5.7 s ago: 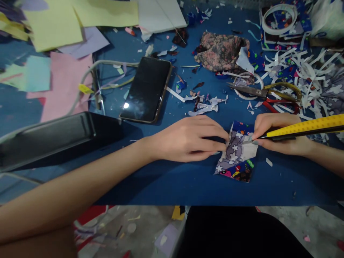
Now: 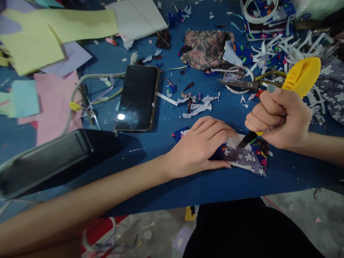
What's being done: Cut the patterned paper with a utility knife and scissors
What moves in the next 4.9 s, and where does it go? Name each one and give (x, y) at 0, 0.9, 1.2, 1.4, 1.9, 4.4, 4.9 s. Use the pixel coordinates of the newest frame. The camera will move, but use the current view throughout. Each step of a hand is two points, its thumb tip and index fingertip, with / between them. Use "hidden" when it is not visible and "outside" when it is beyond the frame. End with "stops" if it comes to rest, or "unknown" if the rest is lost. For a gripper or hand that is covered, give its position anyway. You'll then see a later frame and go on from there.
yellow utility knife: (282, 100) (315, 143) hidden hidden (317, 138) (271, 134) (300, 132)
right hand: (264, 87)/(284, 114) (292, 155)/(296, 159) unknown

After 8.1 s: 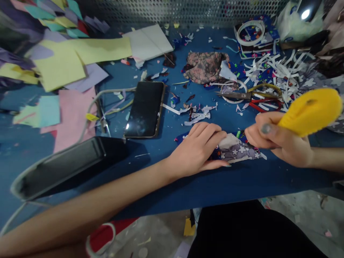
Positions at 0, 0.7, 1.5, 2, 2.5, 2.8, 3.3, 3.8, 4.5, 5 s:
yellow utility knife: (296, 120) (299, 122) (318, 118) (308, 118) (300, 119) (293, 124) (336, 113) (309, 107) (283, 124) (300, 110)
folded gray star and blue patterned paper: (235, 148) (238, 165) (235, 161) (234, 161) (236, 160) (235, 160) (235, 157) (232, 152) stops
left hand: (232, 168)/(226, 137) (235, 188)/(240, 145) (231, 193)/(239, 147) (228, 191)/(237, 149) (230, 191)/(237, 149) (232, 189)/(238, 147) (232, 187)/(236, 147) (232, 180)/(233, 142) (233, 179)/(235, 140) (235, 178)/(234, 142)
right hand: (259, 129)/(278, 146) (280, 140)/(287, 152) (300, 128)/(297, 148) (290, 133)/(292, 149) (278, 130)/(289, 147) (263, 142)/(275, 151) unknown

